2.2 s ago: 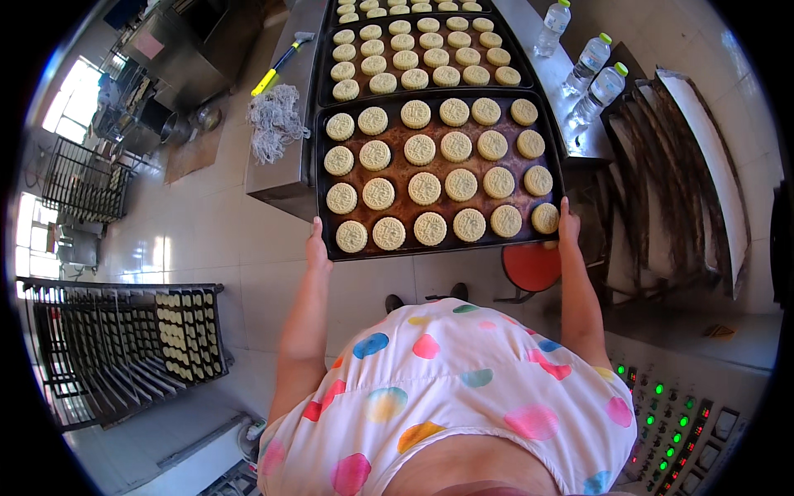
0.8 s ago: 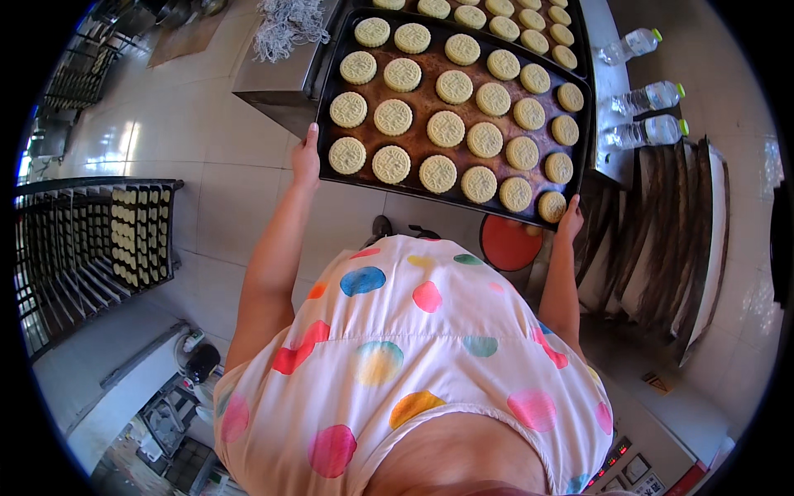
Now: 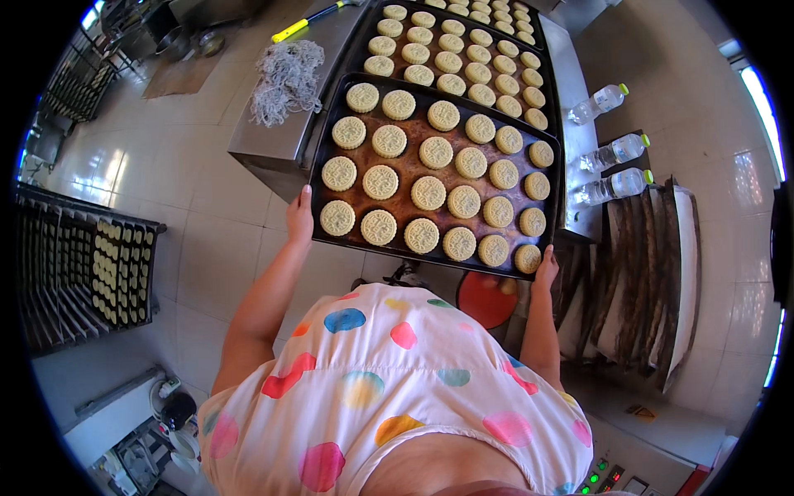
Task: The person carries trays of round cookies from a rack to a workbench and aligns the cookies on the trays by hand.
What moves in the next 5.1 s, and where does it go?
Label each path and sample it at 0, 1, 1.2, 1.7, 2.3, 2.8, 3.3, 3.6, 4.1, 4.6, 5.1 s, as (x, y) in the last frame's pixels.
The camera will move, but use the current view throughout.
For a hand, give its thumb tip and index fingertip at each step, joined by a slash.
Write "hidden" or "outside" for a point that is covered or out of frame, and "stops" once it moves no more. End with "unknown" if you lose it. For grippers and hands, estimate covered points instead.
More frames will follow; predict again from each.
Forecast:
black baking tray of cookies: (440, 174) (441, 172) (440, 173) (442, 170) (446, 178) (451, 179) (446, 171) (439, 170) (447, 156) (454, 147) (451, 147)
left hand: (304, 185)/(310, 190) (308, 181)/(309, 186) (309, 179)/(312, 184) (312, 179)/(314, 190) (320, 189)/(323, 195) (323, 192)/(326, 204) (315, 184)/(318, 200) (313, 179)/(313, 197) (310, 158)/(308, 177) (314, 146)/(310, 166) (315, 150)/(311, 170)
right hand: (550, 244)/(541, 246) (548, 244)/(542, 249) (546, 246)/(541, 249) (553, 237)/(547, 242) (558, 245)/(555, 247) (561, 247)/(559, 249) (554, 240)/(551, 244) (551, 239)/(544, 244) (550, 226)/(543, 231) (553, 213)/(545, 221) (554, 216)/(543, 224)

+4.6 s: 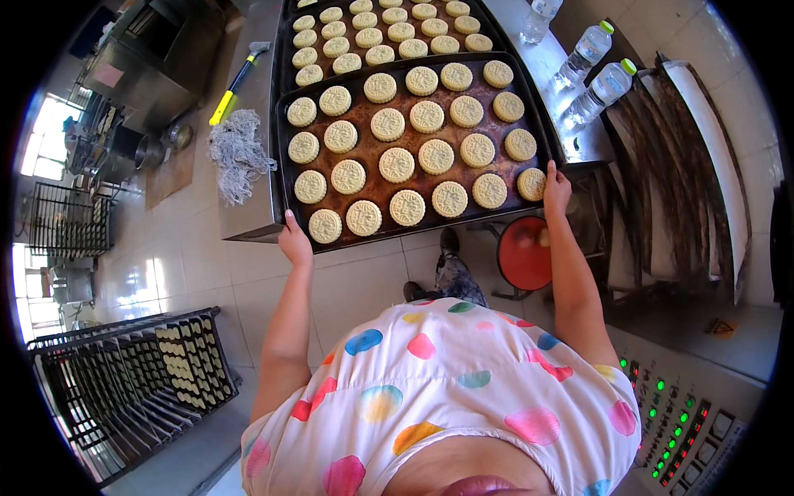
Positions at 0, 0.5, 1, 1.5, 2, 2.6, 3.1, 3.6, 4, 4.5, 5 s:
black baking tray of cookies: (412, 146) (415, 149) (418, 150) (416, 148) (416, 147) (411, 146) (416, 148) (416, 147) (417, 147) (410, 147) (412, 128)
left hand: (287, 212)/(297, 227) (291, 214)/(300, 230) (292, 217)/(303, 234) (292, 216)/(301, 233) (291, 217)/(301, 233) (289, 216)/(298, 232) (291, 214)/(300, 232) (292, 214)/(302, 229) (292, 215)/(301, 231) (300, 233)/(318, 229) (302, 215)/(311, 210)
right hand: (551, 160)/(549, 171) (553, 164)/(548, 175) (554, 168)/(551, 179) (554, 168)/(549, 179) (553, 168)/(551, 179) (550, 161)/(547, 174) (552, 166)/(548, 177) (552, 167)/(551, 177) (553, 168)/(550, 180) (548, 193)/(538, 197) (548, 178)/(545, 177)

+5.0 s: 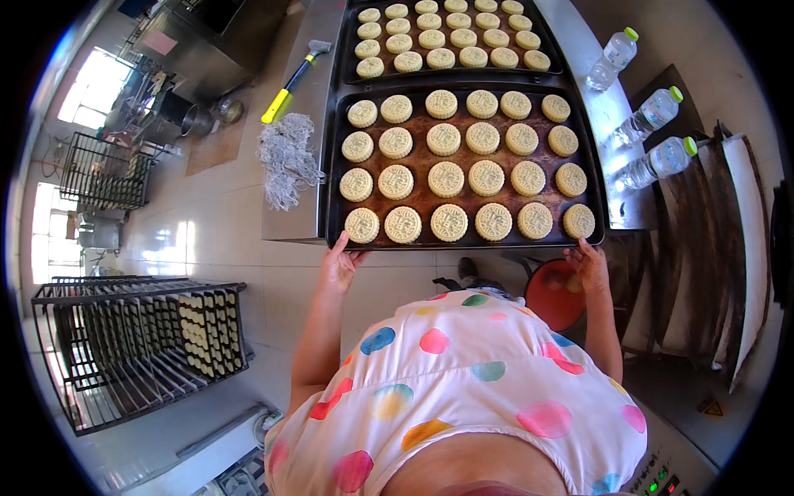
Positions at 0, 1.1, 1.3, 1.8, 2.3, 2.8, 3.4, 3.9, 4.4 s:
black baking tray of cookies: (463, 161) (466, 140) (470, 143) (473, 149) stops
left hand: (345, 234)/(354, 229) (372, 224)/(376, 221) (378, 233)/(382, 227) (398, 275)/(400, 269) (387, 380)/(388, 383) (357, 413)/(361, 412) (284, 393)/(288, 394) (269, 390)/(274, 391) (235, 382)/(238, 380)
right hand: (583, 239)/(580, 236) (573, 217)/(563, 217) (550, 222)/(540, 223) (467, 243)/(451, 244) (402, 320)/(400, 320) (325, 347)/(329, 347) (270, 308)/(275, 309) (233, 321)/(239, 319) (224, 323)/(230, 321)

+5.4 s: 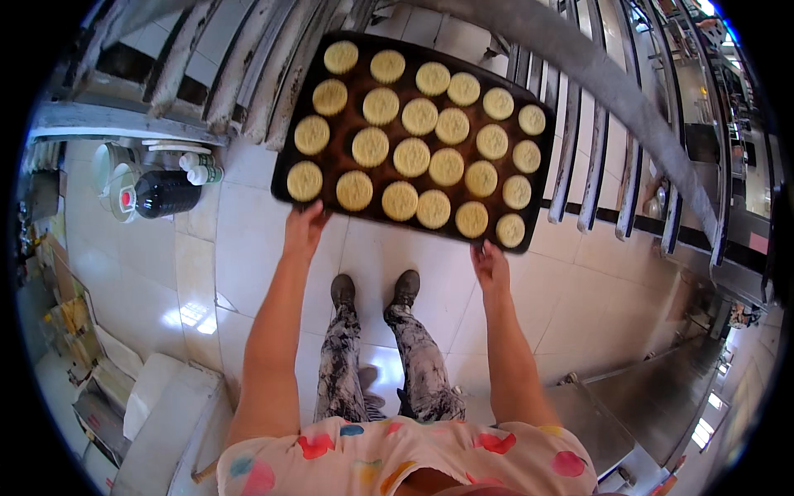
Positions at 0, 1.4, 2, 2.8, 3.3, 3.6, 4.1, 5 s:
black baking tray of cookies: (416, 141) (398, 411) outside outside outside outside outside outside
round embossed cookie: (464, 88) (464, 88) (464, 88) (464, 88) (464, 88) (464, 88) (464, 88) outside
left hand: (325, 212)/(317, 194) (253, 381)/(254, 377) outside outside outside outside outside outside
right hand: (493, 246)/(491, 244) (489, 450)/(472, 448) outside outside outside outside outside outside

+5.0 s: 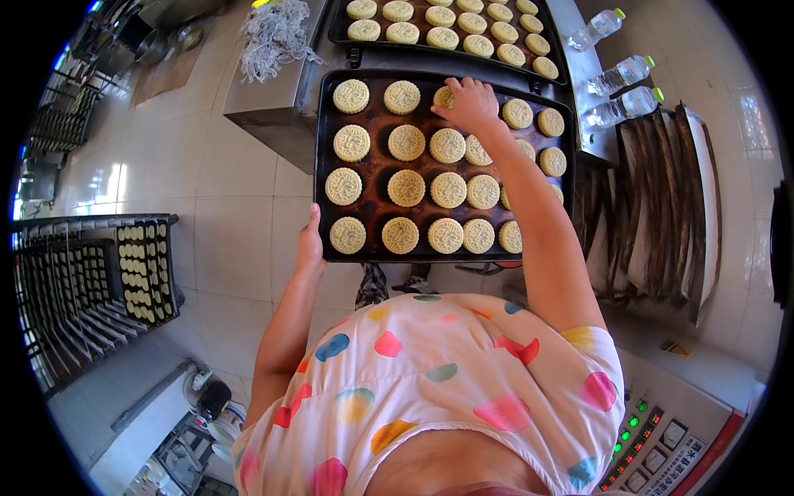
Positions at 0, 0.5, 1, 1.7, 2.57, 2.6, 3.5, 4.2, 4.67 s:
right hand: (438, 109)/(452, 83) (434, 110)/(446, 89) (403, 139)/(419, 116) (389, 147)/(393, 126) (475, 154)/(473, 125) (475, 153)/(474, 126) (526, 201)/(539, 173) (432, 202)/(441, 170) (396, 198)/(401, 170)

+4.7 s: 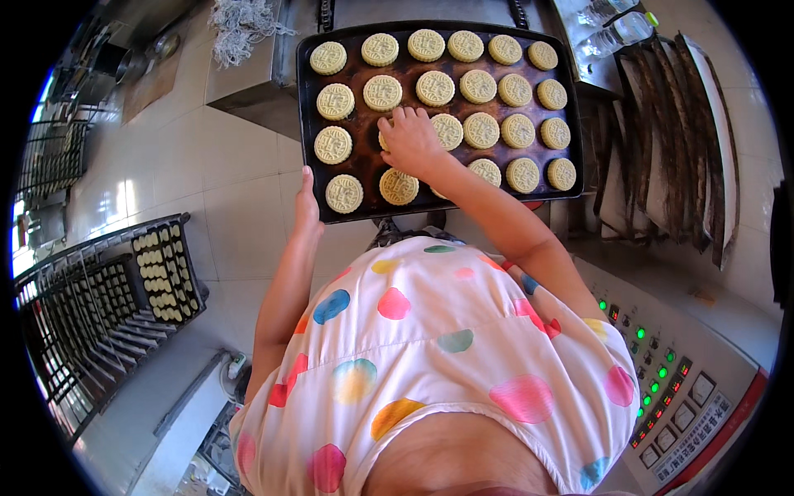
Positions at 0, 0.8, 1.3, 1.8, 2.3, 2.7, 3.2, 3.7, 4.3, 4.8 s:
right hand: (388, 154)/(389, 126) (430, 146)/(433, 111) (429, 145)/(431, 120) (439, 182)/(447, 152) (436, 186)/(443, 157) (435, 190)/(432, 159) (388, 191)/(397, 154) (388, 194)/(392, 171) (473, 166)/(477, 146) (580, 160)/(569, 166)

